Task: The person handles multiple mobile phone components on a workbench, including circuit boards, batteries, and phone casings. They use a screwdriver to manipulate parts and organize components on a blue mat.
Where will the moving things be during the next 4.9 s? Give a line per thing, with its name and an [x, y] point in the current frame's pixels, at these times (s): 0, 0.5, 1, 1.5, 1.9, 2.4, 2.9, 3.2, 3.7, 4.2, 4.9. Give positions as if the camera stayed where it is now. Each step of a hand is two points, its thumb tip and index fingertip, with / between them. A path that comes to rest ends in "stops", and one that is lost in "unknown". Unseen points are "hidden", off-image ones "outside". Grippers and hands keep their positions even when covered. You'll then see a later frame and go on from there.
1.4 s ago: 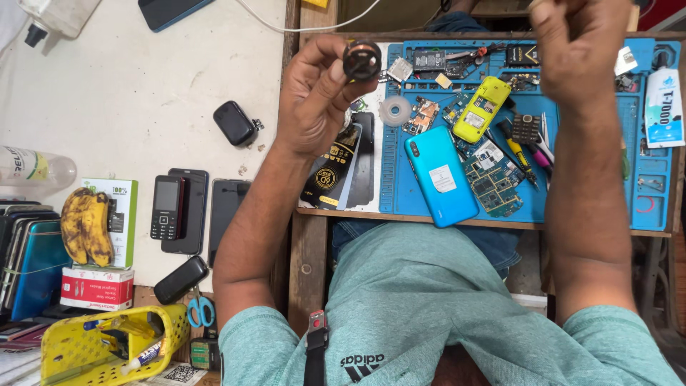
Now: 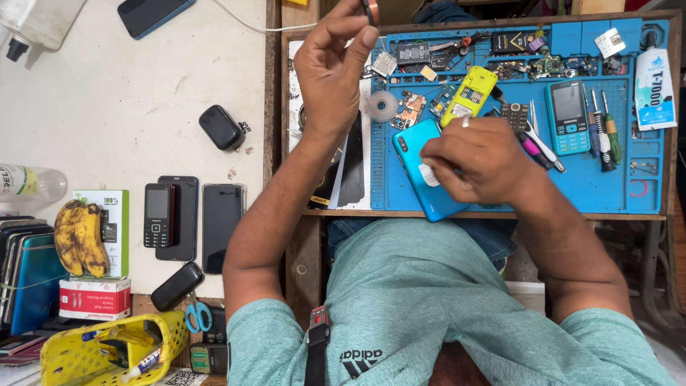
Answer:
small copper wire spool: [371, 11] [435, 90] [441, 90] [411, 45] [447, 82] [431, 70] [453, 99] [438, 80] [446, 88] [421, 70] [433, 93]
left hand: [370, 39]/[368, 27] [426, 109]/[428, 100] [429, 109]/[432, 83] [412, 69]/[406, 25] [431, 101]/[444, 60] [425, 88]/[424, 49] [442, 114]/[450, 76] [431, 97]/[433, 58] [436, 107]/[440, 68] [415, 89]/[410, 49] [424, 108]/[428, 70]

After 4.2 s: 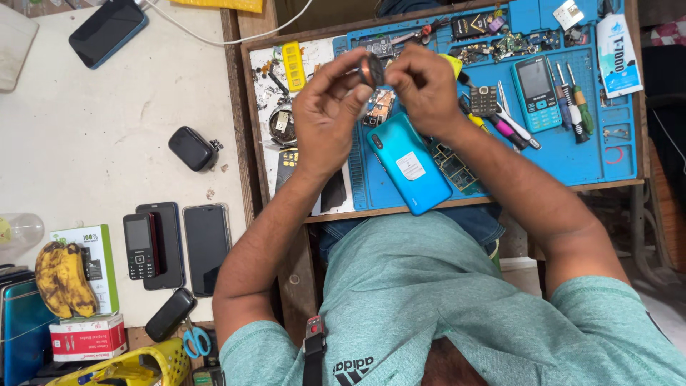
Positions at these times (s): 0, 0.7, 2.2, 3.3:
small copper wire spool: [371, 71] [385, 92] [351, 60] hidden
left hand: [367, 90]/[357, 52] [379, 108]/[377, 71] [355, 82]/[340, 51] [270, 62]/[259, 65]
right hand: [385, 80]/[388, 79] [386, 45]/[393, 46] [382, 97]/[387, 90] [384, 101]/[391, 97]

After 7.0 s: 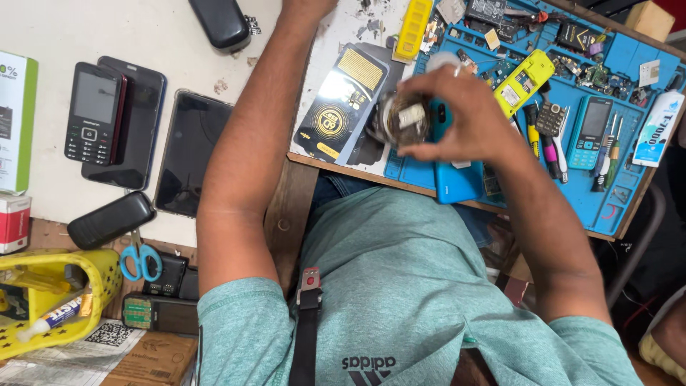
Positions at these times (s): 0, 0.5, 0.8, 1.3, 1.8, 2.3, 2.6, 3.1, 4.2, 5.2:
opened round metal watch case: [405, 120] [400, 136] [408, 147] stops
yellow slotted plastic piece: [415, 27] [415, 27] [415, 27] [418, 47] outside outside outside outside outside outside
small green ring: hidden hidden hidden outside outside outside hidden hidden [484, 27] hidden
right hand: [404, 149]/[406, 91] [400, 171]/[395, 111] [359, 105]/[351, 87] [405, 75]/[407, 15] unknown

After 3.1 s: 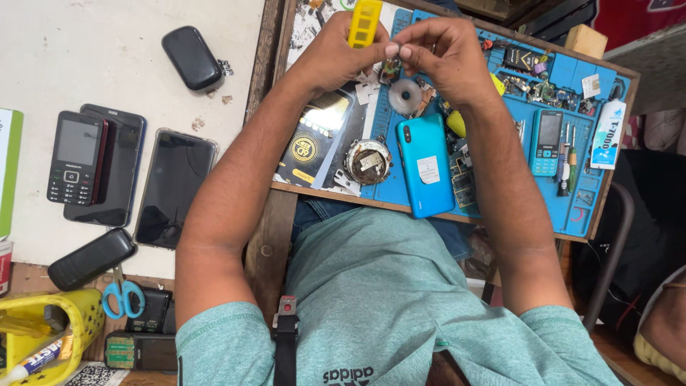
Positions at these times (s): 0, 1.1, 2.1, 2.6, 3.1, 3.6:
yellow slotted plastic piece: [364, 23] [340, 16] [337, 31] [335, 34] stops
small dark strip component: hidden hidden hidden [377, 62] [395, 55] hidden
left hand: [398, 50]/[386, 51] [368, 10]/[368, 15] [342, 1]/[350, 21] [341, 6]/[349, 27] [343, 14]/[348, 31] [343, 17]/[346, 34]
right hand: [399, 51]/[397, 41] [428, 53]/[426, 43] [405, 71]/[386, 61] [391, 67]/[387, 59] [405, 55]/[401, 49] [455, 67]/[452, 65]

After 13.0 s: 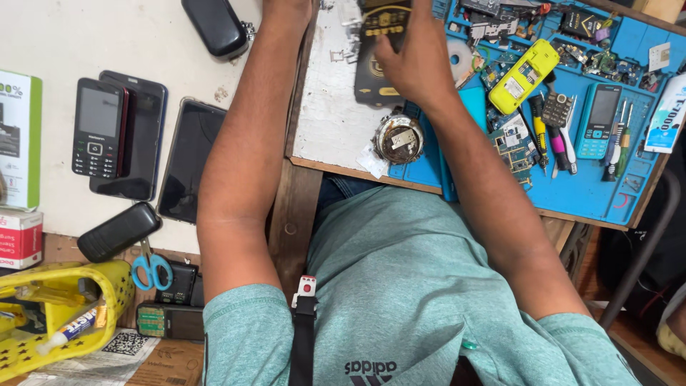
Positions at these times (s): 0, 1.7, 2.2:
black and gold screen protector packs: [381, 51] [377, 28] hidden
left hand: outside/[366, 0] [326, 56]/[328, 45] [324, 58]/[322, 46]
right hand: [387, 37]/outside [381, 5]/outside unknown

